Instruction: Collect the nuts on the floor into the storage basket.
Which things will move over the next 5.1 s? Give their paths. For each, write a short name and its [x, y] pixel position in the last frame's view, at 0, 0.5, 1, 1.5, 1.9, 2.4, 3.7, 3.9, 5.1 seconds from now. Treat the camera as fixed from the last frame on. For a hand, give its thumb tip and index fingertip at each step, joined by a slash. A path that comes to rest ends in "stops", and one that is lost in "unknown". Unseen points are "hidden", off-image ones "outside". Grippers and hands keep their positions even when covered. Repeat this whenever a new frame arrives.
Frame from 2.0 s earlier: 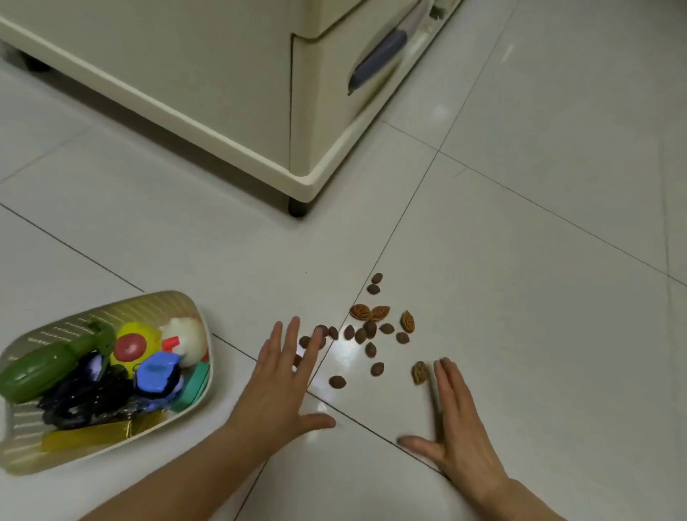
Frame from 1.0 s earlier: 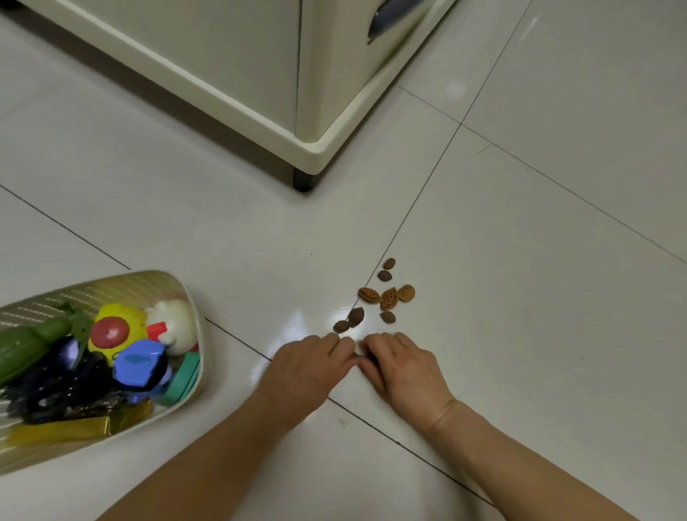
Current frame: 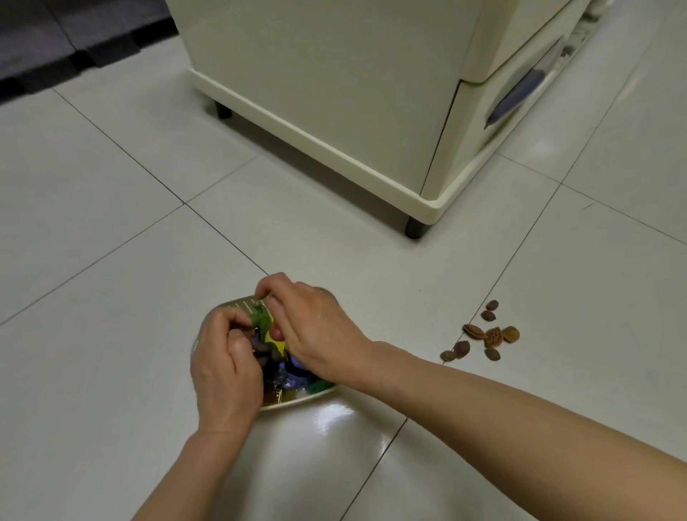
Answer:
first handful of brown nuts: [261, 333] [272, 364] [272, 364] [272, 364] [272, 364] [272, 364] hidden hidden hidden
second handful of brown nuts: [485, 335] [485, 335] [485, 335] [482, 345] [479, 338] [388, 303] hidden hidden hidden
beige plastic basket of toys: [274, 354] [274, 354] [274, 354] [274, 354] [274, 354] [274, 354] [290, 354] [291, 349] hidden
left hand: [233, 332]/[250, 323] [438, 362]/[408, 301] [499, 406]/[480, 315] [471, 341]/[477, 336] [472, 338]/[467, 339] [384, 297]/[388, 291] [197, 366]/[195, 313] [200, 365]/[196, 308] unknown
right hand: [274, 298]/[262, 296] [434, 388]/[463, 319] [496, 396]/[509, 307] [483, 346]/[486, 339] [488, 338]/[490, 338] [388, 309]/[389, 309] [328, 326]/[327, 281] [324, 318]/[319, 287] unknown

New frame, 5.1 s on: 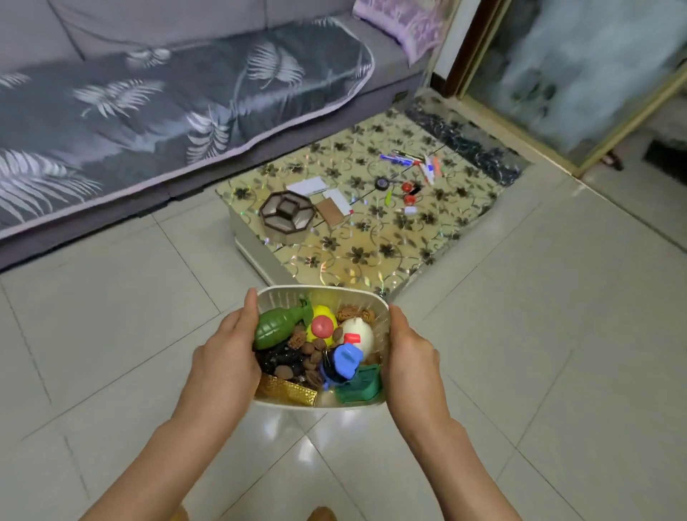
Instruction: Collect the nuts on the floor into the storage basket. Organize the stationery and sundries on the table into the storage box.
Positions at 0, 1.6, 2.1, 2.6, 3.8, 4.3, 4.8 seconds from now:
beige plastic basket of toys: [320, 348] hidden [345, 236] stops
brown octagonal storage box: [288, 212] [288, 212] [288, 212] [287, 209] [360, 152] stops

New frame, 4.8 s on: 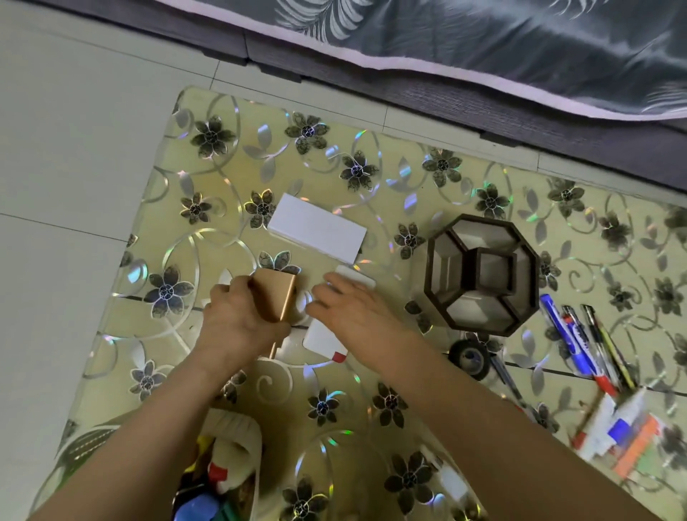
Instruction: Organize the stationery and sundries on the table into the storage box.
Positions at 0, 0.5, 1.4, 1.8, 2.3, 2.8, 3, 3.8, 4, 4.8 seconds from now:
gold power bank: [273, 301] [316, 294] [534, 220] [498, 239] stops
slim white power bank with red corner: [337, 315] [486, 264] [502, 253] [506, 253] [515, 253] stops
large white power bank: [317, 229] [317, 229] [317, 229] [317, 229] [320, 229] [315, 244] [343, 258] [490, 275] [475, 270] [447, 262]
left hand: [292, 329]/[253, 282] [324, 284]/[319, 262] [526, 216]/[547, 199] [485, 236]/[498, 230] [297, 258]/[308, 189] [292, 263]/[312, 224] [325, 240]/[314, 252] [468, 288]/[485, 268] [479, 291]/[503, 277] [456, 364]/[502, 308]
right hand: [348, 332]/[318, 312] [478, 274]/[485, 259] [521, 264]/[514, 251] [526, 265]/[523, 252] [367, 271]/[362, 223] [353, 268]/[341, 237] [415, 239]/[393, 242] [563, 276]/[555, 272] [512, 271]/[511, 269] [499, 405]/[503, 332]

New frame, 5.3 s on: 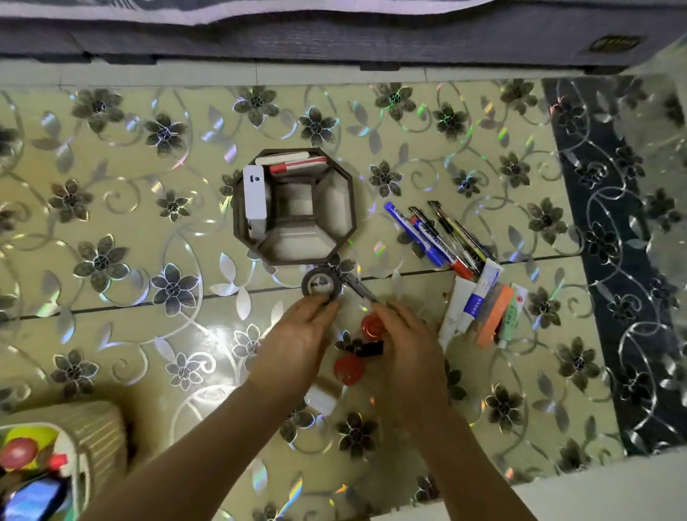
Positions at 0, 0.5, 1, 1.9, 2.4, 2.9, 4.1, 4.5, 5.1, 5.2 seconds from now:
small yellow-green stick: hidden [320, 317] [312, 326] [301, 283] [291, 242] stops
round red stamp: [372, 327] [368, 333] [317, 238] [314, 250] stops
red pencil sharpener: [348, 370] [348, 370] [348, 370] [348, 370] [340, 373] [327, 273] [299, 250] stops
white plug charger: [320, 400] [320, 400] [320, 400] [320, 400] [321, 398] [301, 327] hidden [280, 246] stops
black tape roll: [321, 285] [321, 285] [321, 285] [321, 285] [321, 285] [321, 285] [321, 285] [322, 281] [298, 293] [292, 281]
black rectangular stick: [369, 349] [369, 349] [369, 349] [369, 349] [369, 349] [369, 349] [369, 349] [368, 351] [338, 233] [324, 239]
left hand: [322, 342]/[338, 302] [306, 351]/[320, 317] [299, 359]/[311, 310] [282, 272]/[291, 241] [298, 418]/[318, 383] [287, 341]/[287, 322] [284, 239]/[284, 229] [323, 311]/[332, 289] [289, 325]/[294, 286] [283, 313]/[285, 272]
right hand: [381, 340]/[377, 302] [372, 349]/[364, 327] [307, 246]/[311, 231] [374, 268]/[362, 262] [359, 389]/[331, 369] [312, 287]/[325, 260] [390, 294]/[376, 283] [373, 364]/[364, 351] [329, 241]/[332, 221] [319, 249]/[317, 229]

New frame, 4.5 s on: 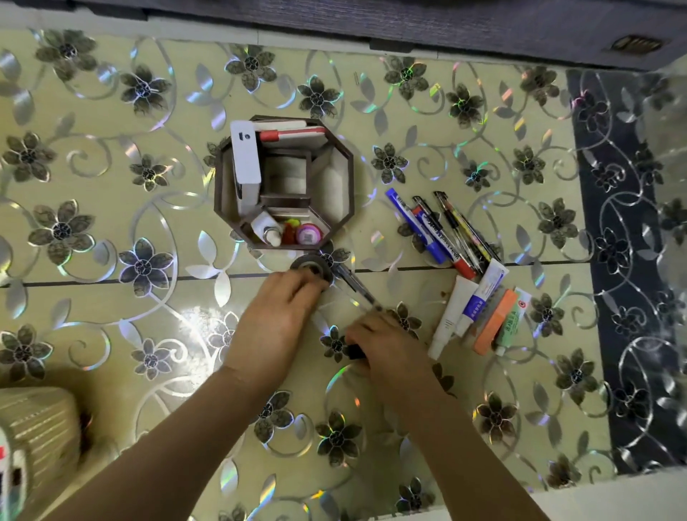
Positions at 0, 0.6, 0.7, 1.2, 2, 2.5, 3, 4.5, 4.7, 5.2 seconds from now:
black tape roll: [311, 271] [283, 282] [276, 268] [321, 215] [298, 218] [298, 222] stops
black rectangular stick: [355, 350] [326, 215] [310, 221] hidden hidden hidden hidden hidden hidden hidden
plain white tube: [452, 316] [452, 316] [452, 316] [452, 316] [452, 316] [452, 316] [470, 294] [354, 144] stops
white tube with blue label: [480, 299] [480, 299] [480, 299] [480, 299] [480, 299] [480, 299] [484, 298] [384, 162] [361, 174] [343, 166]
left hand: [309, 304]/[321, 280] [269, 318]/[277, 274] [262, 304]/[267, 257] [296, 237]/[308, 190] [264, 241]/[279, 205] [297, 252]/[312, 215] [462, 337]/[460, 307] [347, 166]/[353, 136] [361, 159]/[346, 154] [405, 168]/[408, 149]
right hand: [360, 364]/[352, 349] [322, 225]/[326, 202] [309, 234]/[309, 211] [311, 239]/[326, 207] [291, 232]/[316, 197] [349, 253]/[343, 196] [503, 289]/[506, 268] [407, 155]/[411, 136] [374, 161]/[376, 158] [417, 216]/[410, 191]

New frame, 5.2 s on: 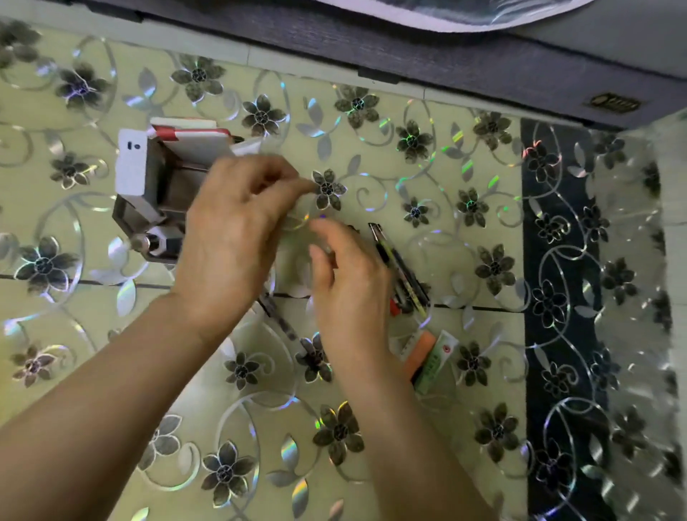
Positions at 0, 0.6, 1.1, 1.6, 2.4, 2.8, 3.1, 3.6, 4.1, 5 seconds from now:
brown octagonal storage box: [177, 193] [177, 193] [177, 193] [177, 193] [177, 193] [177, 193] [177, 193] [201, 198] [272, 184] [331, 206]
white tube with blue label: [251, 188] [238, 177] stops
small orange box: [418, 356] [425, 345] [369, 259] [232, 195] [248, 220] stops
green and white ointment tube: [435, 362] [434, 355] [418, 296] [285, 193] [254, 191] stops
left hand: [293, 199]/[303, 180] [424, 367]/[417, 345] [362, 288]/[376, 226] [223, 203]/[229, 147] [245, 230]/[238, 199] [246, 211]/[232, 208] [208, 274]/[198, 210] [166, 226]/[141, 198] [242, 203]/[225, 175] [246, 353]/[283, 301]
right hand: [317, 248]/[312, 222] [436, 356]/[445, 341] [403, 308]/[423, 270] [297, 190]/[293, 161] [291, 224]/[270, 205] [292, 240]/[272, 214] [283, 234]/[281, 202] [266, 210]/[262, 195] [333, 198]/[316, 180] [331, 305]/[330, 293]

